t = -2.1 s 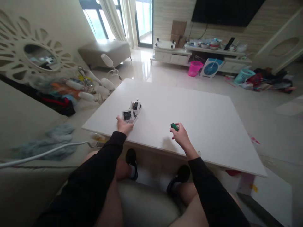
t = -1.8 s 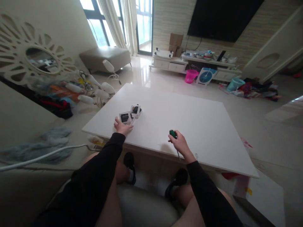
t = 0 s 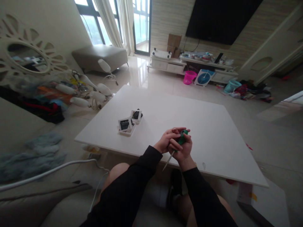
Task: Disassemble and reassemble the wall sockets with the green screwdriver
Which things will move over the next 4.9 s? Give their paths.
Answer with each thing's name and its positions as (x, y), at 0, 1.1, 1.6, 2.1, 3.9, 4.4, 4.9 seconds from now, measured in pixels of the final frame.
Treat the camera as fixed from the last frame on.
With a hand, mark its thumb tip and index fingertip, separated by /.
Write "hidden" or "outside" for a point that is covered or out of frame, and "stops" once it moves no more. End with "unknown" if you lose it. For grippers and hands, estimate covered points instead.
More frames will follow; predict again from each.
green-handled screwdriver: (178, 144) (177, 143) (175, 145) (175, 145) (175, 144) (176, 140) (173, 133)
left hand: (181, 136)/(186, 129) (178, 133)/(185, 137) (177, 134)/(180, 139) (176, 134)/(180, 139) (176, 132)/(178, 140) (181, 141)/(180, 137) (174, 135)/(173, 134)
right hand: (183, 134)/(178, 127) (177, 136)/(176, 144) (176, 135)/(175, 142) (175, 135)/(174, 142) (176, 134)/(175, 143) (178, 132)/(178, 134) (174, 131)/(174, 133)

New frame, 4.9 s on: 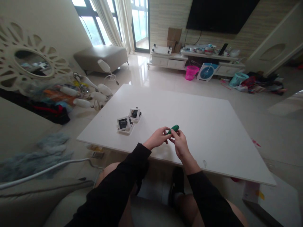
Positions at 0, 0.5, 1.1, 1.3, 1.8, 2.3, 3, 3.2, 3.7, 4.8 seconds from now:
green-handled screwdriver: (171, 131) (175, 132) (176, 132) (176, 132) (182, 132) (191, 134) (189, 134) stops
black socket module with white face: (134, 113) (134, 113) (135, 114) (136, 114) (160, 123) (167, 132) (170, 133) (170, 133) (171, 133) (171, 138)
white square socket cover frame: (134, 113) (134, 113) (135, 114) (136, 114) (159, 123) (167, 133) (170, 134) (170, 134) (170, 133) (169, 139)
white socket back box with screws: (135, 118) (135, 118) (135, 117) (136, 118) (160, 128) (167, 137) (169, 137) (169, 137) (170, 137) (169, 144)
left hand: (172, 133)/(172, 131) (145, 126)/(136, 119) (145, 128)/(137, 120) (145, 128)/(139, 120) (157, 137)/(159, 132) (164, 139)/(163, 139) (159, 139)/(159, 134) (158, 141)/(161, 131) (158, 143)/(166, 135) (163, 136)/(161, 134)
right hand: (171, 128)/(173, 131) (179, 126)/(180, 129) (180, 126)/(182, 128) (180, 126)/(182, 128) (187, 125)/(188, 127) (193, 125)/(193, 126) (190, 126)/(191, 126) stops

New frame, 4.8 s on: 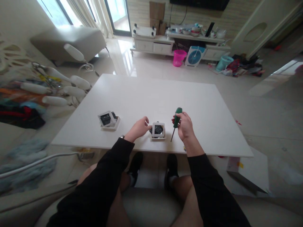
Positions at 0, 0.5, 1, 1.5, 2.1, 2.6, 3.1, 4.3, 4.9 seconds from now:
green-handled screwdriver: (176, 122) (177, 122) (179, 123) (178, 122) (182, 122) (177, 126) (182, 126) (176, 122) (175, 122)
black socket module with white face: (158, 129) (157, 131) (157, 131) (157, 131) (156, 130) (154, 128) (162, 120) stops
white square socket cover frame: (159, 130) (159, 130) (160, 115) (165, 114) (175, 128) (171, 133) stops
left hand: (151, 127)/(150, 126) (155, 125)/(154, 126) (157, 116)/(155, 117) (163, 125)/(164, 123) (150, 130)/(152, 129) (148, 126)/(150, 127) (156, 118)/(157, 120) (157, 122)/(157, 113) (155, 119)/(155, 114)
right hand: (176, 114)/(178, 114) (177, 114)/(179, 114) (174, 114)/(177, 114) (170, 115)/(173, 118) (182, 127)/(182, 125) (178, 131)/(178, 128) (173, 116)/(174, 120) (167, 120)/(170, 118) (165, 121)/(167, 117)

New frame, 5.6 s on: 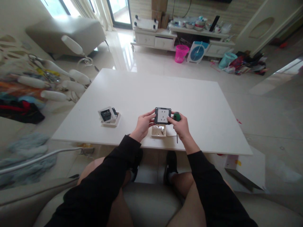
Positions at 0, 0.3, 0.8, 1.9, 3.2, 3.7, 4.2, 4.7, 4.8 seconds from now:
green-handled screwdriver: (177, 120) (177, 120) (177, 119) (176, 123) (182, 119) (184, 118) (181, 116) (183, 115) (184, 114)
black socket module with white face: (163, 116) (163, 115) (163, 115) (164, 117) (169, 116) (170, 115) (171, 117) stops
left hand: (156, 115)/(157, 110) (157, 114)/(157, 110) (158, 114)/(157, 110) (159, 115)/(158, 111) (150, 132)/(152, 131) (150, 129)/(152, 125) (154, 130)/(157, 130) (157, 130)/(158, 131) (157, 130)/(158, 131)
right hand: (167, 117)/(169, 114) (167, 117)/(169, 114) (168, 117)/(169, 114) (170, 118)/(172, 115) (174, 115)/(175, 113) (175, 115)/(177, 112) (176, 118)/(175, 116) stops

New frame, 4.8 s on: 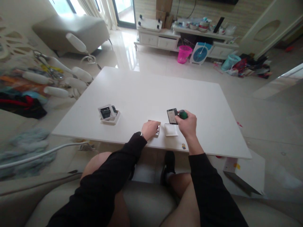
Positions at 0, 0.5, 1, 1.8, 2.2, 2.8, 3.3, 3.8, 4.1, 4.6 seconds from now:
black socket module with white face: (172, 116) (173, 116) (172, 116) (176, 110) (173, 113) (173, 113) (174, 112) (172, 114) stops
right hand: (177, 117)/(176, 115) (177, 116)/(176, 115) (177, 116)/(176, 115) (182, 113)/(180, 109) (179, 114)/(177, 111) (178, 114)/(177, 111) (180, 113)/(178, 110) (177, 115)/(175, 113) stops

